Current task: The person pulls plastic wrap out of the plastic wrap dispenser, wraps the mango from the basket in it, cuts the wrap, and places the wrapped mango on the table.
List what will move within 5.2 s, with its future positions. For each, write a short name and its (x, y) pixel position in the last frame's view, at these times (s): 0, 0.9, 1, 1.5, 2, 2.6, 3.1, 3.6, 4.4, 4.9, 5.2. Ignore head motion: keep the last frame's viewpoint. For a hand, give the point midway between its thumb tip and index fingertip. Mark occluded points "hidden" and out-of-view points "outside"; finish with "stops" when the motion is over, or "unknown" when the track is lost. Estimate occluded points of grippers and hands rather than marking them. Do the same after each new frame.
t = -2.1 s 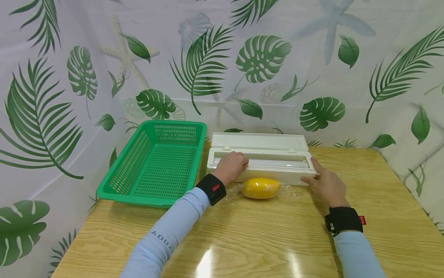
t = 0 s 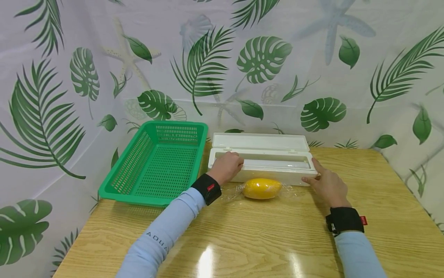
left hand: (246, 164) (244, 164) (244, 164) (243, 164) (241, 164) (239, 164) (237, 164) (235, 164) (232, 164) (229, 163) (228, 163)

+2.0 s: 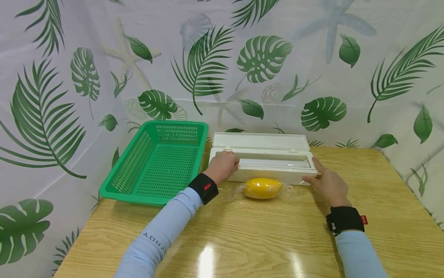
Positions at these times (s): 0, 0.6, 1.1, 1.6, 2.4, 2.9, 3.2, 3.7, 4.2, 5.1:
left hand: (242, 164) (239, 164) (237, 164) (235, 163) (232, 163) (229, 163) (229, 163) (228, 163) stops

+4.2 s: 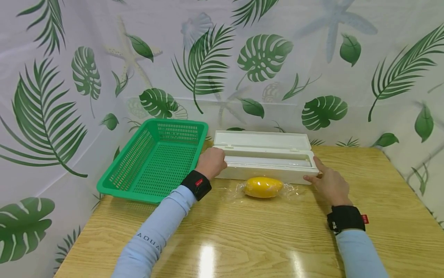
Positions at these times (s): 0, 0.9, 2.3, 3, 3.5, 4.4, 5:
left hand: (227, 161) (226, 159) (236, 168) (264, 188) (265, 187) (265, 183) (265, 190)
right hand: (310, 163) (309, 164) (309, 164) (311, 166) (311, 167) (311, 169) (311, 187)

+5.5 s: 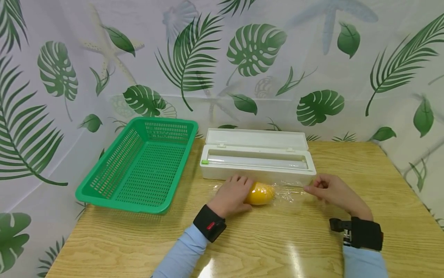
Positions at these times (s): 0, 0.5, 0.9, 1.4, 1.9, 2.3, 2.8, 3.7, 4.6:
left hand: (257, 190) (257, 188) (254, 185) (256, 187) (257, 186) (257, 186) (256, 186) (257, 186) (258, 178)
right hand: (308, 185) (264, 186) (263, 183) (264, 187) (264, 187) (266, 185) (267, 186) (270, 185) (264, 181)

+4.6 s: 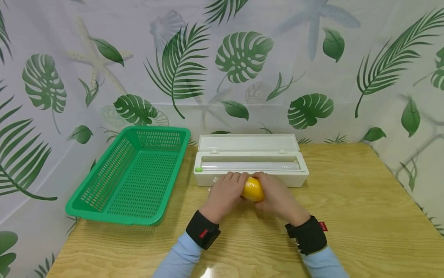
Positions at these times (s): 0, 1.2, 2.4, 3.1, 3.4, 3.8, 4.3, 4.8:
yellow mango in clear plastic wrap: (252, 189) (246, 180) (249, 181) (249, 182) (248, 185) (244, 188) (245, 180) (250, 166)
left hand: (251, 183) (253, 165) (256, 170) (258, 172) (256, 173) (253, 179) (254, 173) (252, 166)
right hand: (257, 186) (254, 176) (253, 178) (253, 179) (253, 180) (250, 181) (251, 176) (265, 160)

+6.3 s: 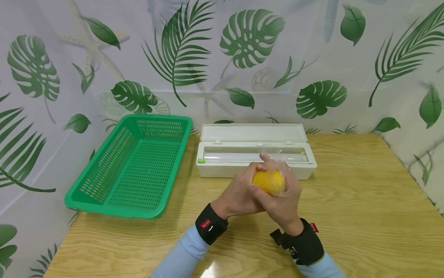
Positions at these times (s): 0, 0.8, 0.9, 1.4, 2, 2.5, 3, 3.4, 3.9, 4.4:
yellow mango in clear plastic wrap: (268, 183) (275, 184) (271, 187) (272, 192) (270, 178) (256, 173) (261, 168) (257, 170) (254, 174) (248, 171)
left hand: (273, 182) (274, 168) (268, 168) (264, 178) (264, 163) (254, 162) (252, 152) (266, 162) (262, 163) (258, 157)
right hand: (263, 173) (273, 169) (269, 172) (270, 179) (266, 161) (258, 164) (258, 164) (258, 170) (252, 173) (251, 175)

